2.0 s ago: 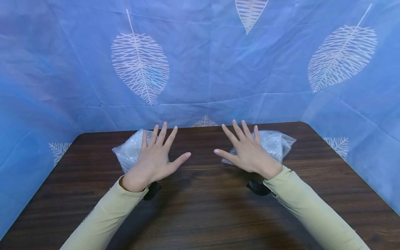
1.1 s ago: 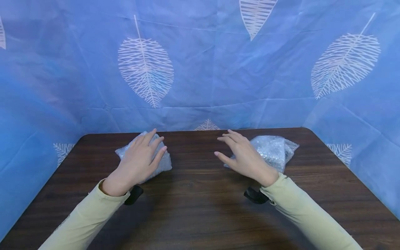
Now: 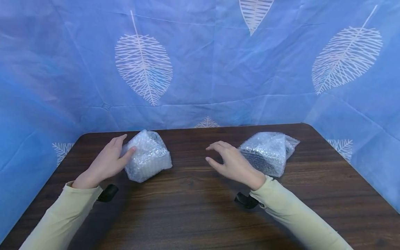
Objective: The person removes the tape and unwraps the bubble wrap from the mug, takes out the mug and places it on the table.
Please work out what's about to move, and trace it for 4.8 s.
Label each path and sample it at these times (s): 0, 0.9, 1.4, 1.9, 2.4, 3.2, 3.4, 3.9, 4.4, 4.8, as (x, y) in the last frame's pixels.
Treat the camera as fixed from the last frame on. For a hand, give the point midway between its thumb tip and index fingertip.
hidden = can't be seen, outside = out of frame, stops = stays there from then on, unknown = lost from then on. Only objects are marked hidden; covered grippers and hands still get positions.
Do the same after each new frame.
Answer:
bubble wrap sheet around mug: (149, 156) (148, 156) (150, 160) (151, 163) (151, 165) stops
left hand: (136, 142) (138, 145) (142, 149) (145, 152) (148, 155) (151, 159) (150, 159) (146, 156) (149, 163) (149, 166)
right hand: (211, 155) (199, 158) (182, 158) (175, 159) (172, 157) (165, 158) (165, 160) (166, 162) unknown

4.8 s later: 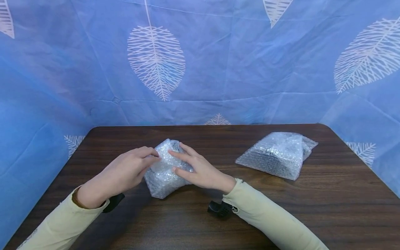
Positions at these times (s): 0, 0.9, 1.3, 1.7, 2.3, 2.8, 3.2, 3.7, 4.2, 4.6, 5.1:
left hand: (159, 164) (163, 170) (163, 169) (163, 168) (153, 163) (157, 161) (156, 155) (157, 152) (157, 154) stops

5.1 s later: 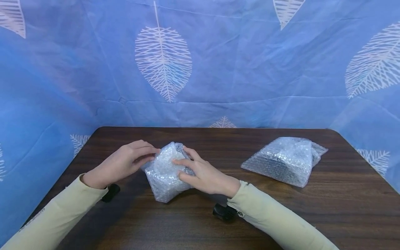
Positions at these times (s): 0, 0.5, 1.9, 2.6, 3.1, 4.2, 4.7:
strip of clear tape: hidden hidden hidden (156, 153) (147, 141) (149, 152) hidden
left hand: (160, 157) (158, 159) (160, 161) (160, 153) (155, 141) (151, 141) (164, 160)

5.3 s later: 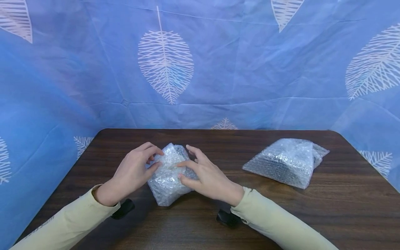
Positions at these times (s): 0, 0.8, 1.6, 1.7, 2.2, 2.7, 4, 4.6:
left hand: (166, 161) (165, 161) (164, 160) (164, 159) (163, 157) (162, 155) (157, 151) (156, 150)
right hand: (182, 172) (184, 173) (184, 175) (184, 174) (183, 175) (184, 175) (187, 178) (188, 180)

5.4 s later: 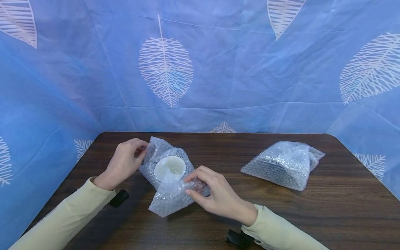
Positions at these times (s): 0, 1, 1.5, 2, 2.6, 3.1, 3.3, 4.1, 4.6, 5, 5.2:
bubble wrap sheet around mug: (170, 188) (171, 191) (172, 191) (171, 191) (170, 192) (170, 193) (170, 193) (169, 193) (170, 198) (172, 200) (173, 201)
left hand: (153, 150) (150, 149) (150, 149) (150, 148) (151, 148) (151, 147) (151, 147) (140, 148) (152, 172) (160, 185) (163, 188)
right hand: (189, 187) (192, 199) (193, 204) (194, 209) (195, 213) (196, 218) (195, 219) (192, 206) (189, 191) (186, 188) (186, 188)

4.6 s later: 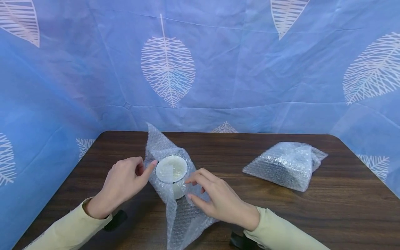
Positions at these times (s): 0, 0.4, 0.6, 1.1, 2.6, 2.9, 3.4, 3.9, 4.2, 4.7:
left hand: (154, 172) (162, 185) (165, 187) (168, 189) (160, 183) (160, 183) (160, 183) (159, 182) (157, 183) (155, 183)
right hand: (191, 191) (188, 188) (187, 187) (186, 184) (180, 181) (180, 180) (180, 179) (181, 179) (183, 178) (185, 176)

